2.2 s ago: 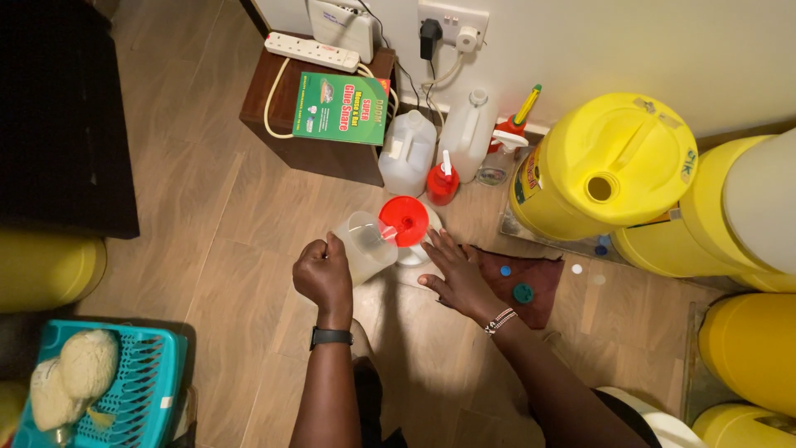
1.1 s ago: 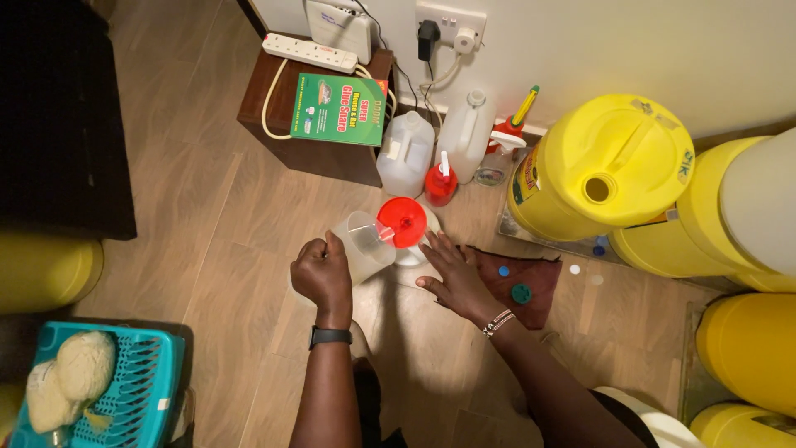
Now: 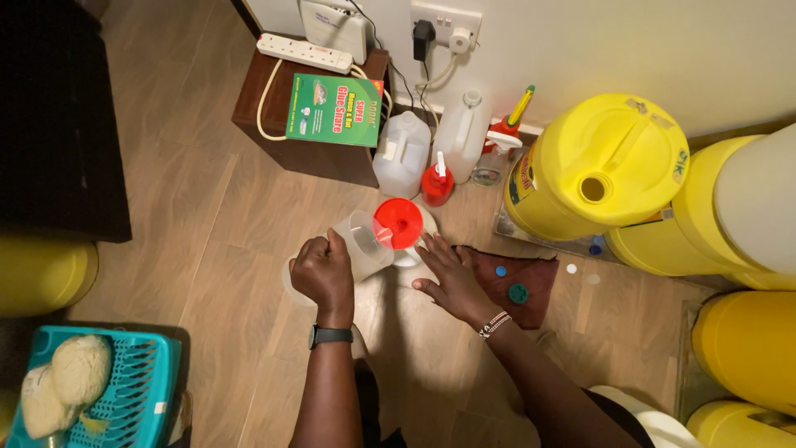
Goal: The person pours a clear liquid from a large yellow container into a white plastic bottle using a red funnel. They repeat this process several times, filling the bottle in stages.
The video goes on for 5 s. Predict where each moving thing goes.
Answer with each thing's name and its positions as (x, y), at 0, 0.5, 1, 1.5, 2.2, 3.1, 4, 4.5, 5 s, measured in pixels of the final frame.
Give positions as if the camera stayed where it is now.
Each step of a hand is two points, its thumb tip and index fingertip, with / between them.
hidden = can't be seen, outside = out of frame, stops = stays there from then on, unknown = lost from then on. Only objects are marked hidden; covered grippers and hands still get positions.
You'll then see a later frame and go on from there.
clear plastic measuring jug: (352, 250) (351, 250) (350, 250) (349, 250) (349, 249) (350, 249) (361, 241) (364, 232) (365, 221)
left hand: (330, 239)/(335, 259) (329, 237)/(335, 259) (330, 236)/(337, 258) (332, 236)/(338, 257) (334, 234)/(341, 255) (337, 233)/(343, 255) (335, 235)/(332, 257) (333, 230)/(329, 256) (341, 229)/(332, 238)
right hand: (411, 283)/(414, 248) (410, 284)/(414, 249) (410, 284)/(414, 249) (411, 285)/(414, 250) (410, 287)/(414, 250) (410, 286)/(414, 251) (411, 284)/(415, 251) (418, 269)/(426, 235) (417, 266)/(426, 227)

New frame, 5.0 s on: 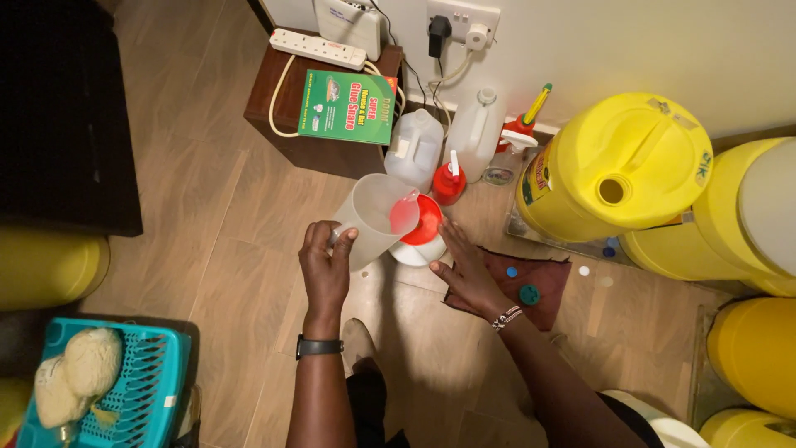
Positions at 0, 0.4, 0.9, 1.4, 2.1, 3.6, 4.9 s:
clear plastic measuring jug: (377, 219) (366, 223) (370, 232) (362, 237) stops
left hand: (353, 227)/(344, 236) (358, 232)/(347, 234) (365, 235)/(354, 234) (371, 238)/(357, 236) (375, 240)/(361, 237) (382, 239)/(367, 236) (393, 239)/(378, 230)
right hand: (429, 265)/(438, 226) (426, 270)/(432, 232) (425, 275)/(431, 235) (425, 274)/(431, 237) stops

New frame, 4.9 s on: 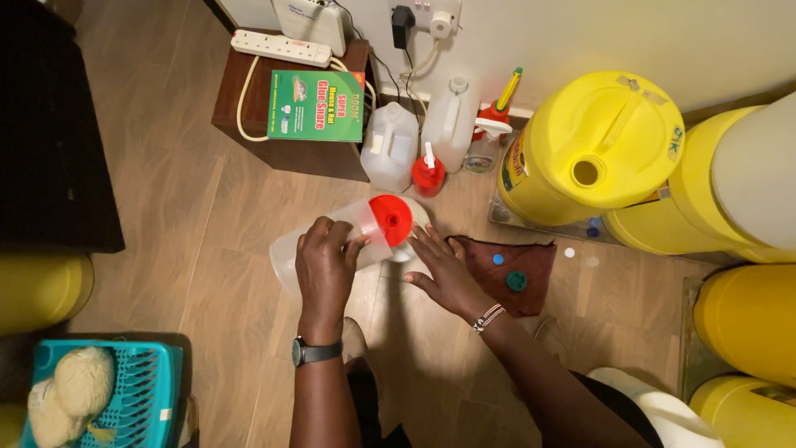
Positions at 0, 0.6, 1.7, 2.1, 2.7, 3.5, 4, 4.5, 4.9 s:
clear plastic measuring jug: (338, 243) (338, 238) (334, 223) (341, 220) (499, 253) (499, 283) (511, 289) (490, 303) (469, 317)
large yellow jerrycan with open spout: (592, 148) (592, 148) (592, 148) (592, 148) (592, 148) (585, 150) (569, 175) (539, 211) (520, 224)
left hand: (368, 240)/(351, 232) (375, 243)/(364, 238) (313, 233)/(304, 233) (307, 230)/(298, 230) (465, 247)/(459, 253) (469, 258)/(466, 280) (487, 257)/(484, 276) (458, 274)/(457, 290) (435, 293)/(435, 309)
right hand: (404, 277)/(407, 239) (403, 278)/(407, 239) (409, 272)/(415, 235) (418, 263)/(427, 229) (576, 183)/(581, 163) (603, 155)/(608, 149) (581, 200)/(587, 201) (522, 254)/(537, 258) (497, 267)/(506, 274)

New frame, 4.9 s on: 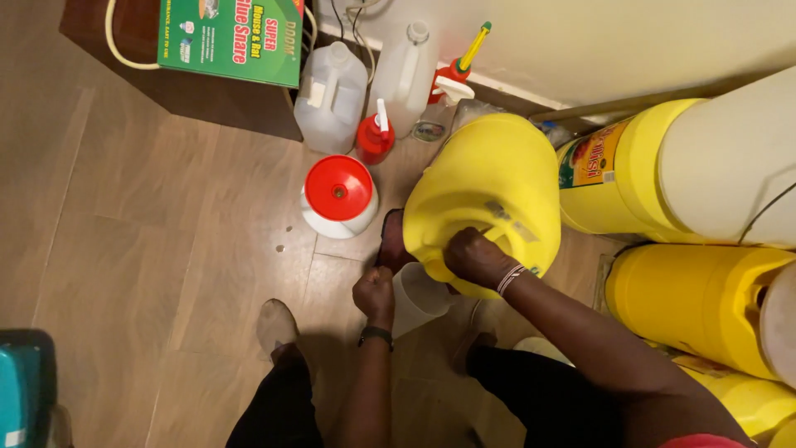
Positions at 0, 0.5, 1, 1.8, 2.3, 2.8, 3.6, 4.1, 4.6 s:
clear plastic measuring jug: (418, 297) (406, 303) (399, 308) (398, 307) (406, 299) (441, 268) (441, 275) (263, 244) (227, 230)
large yellow jerrycan with open spout: (485, 203) (473, 207) (468, 211) (470, 210) (480, 203) (531, 167) (547, 128) stops
left hand: (382, 272)/(382, 290) (370, 283)/(371, 296) (372, 288)/(369, 302) (373, 291)/(370, 301) (381, 284)/(375, 295) (406, 258)/(402, 266) (391, 258)/(385, 273) (190, 267)/(187, 285) (160, 264)/(162, 284)
right hand: (455, 248)/(463, 255) (434, 268)/(444, 267) (427, 275)/(434, 273) (431, 274)/(439, 273) (448, 255)/(458, 250) (513, 188)/(524, 195) (538, 202)/(524, 195) (410, 223)/(406, 213) (388, 186)/(374, 151)

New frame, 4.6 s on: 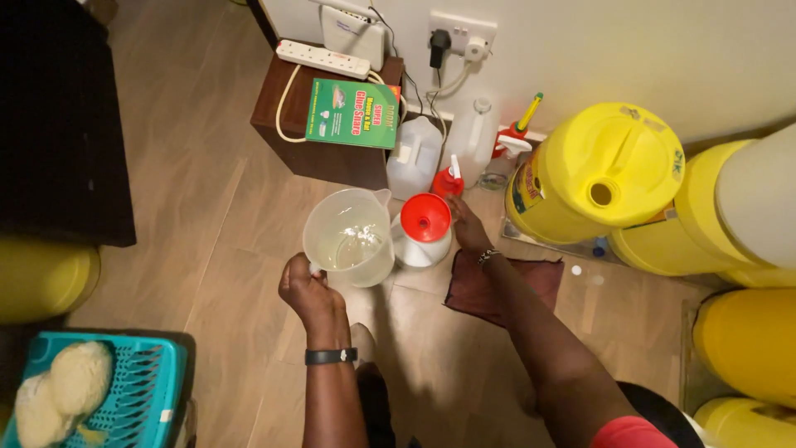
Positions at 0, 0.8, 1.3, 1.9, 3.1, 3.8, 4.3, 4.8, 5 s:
clear plastic measuring jug: (351, 238) (369, 242) (371, 248) (367, 256) (377, 260) stops
white plastic bottle with red funnel: (423, 230) (429, 249) stops
left hand: (309, 259)/(310, 271) (326, 256)/(327, 268) (329, 256)/(329, 270) (327, 255)/(327, 271) (337, 258)/(335, 275) stops
right hand: (460, 221)/(449, 193) (457, 257)/(444, 232) (463, 254)/(463, 226) (454, 247)/(454, 221) (456, 257)/(449, 225) stops

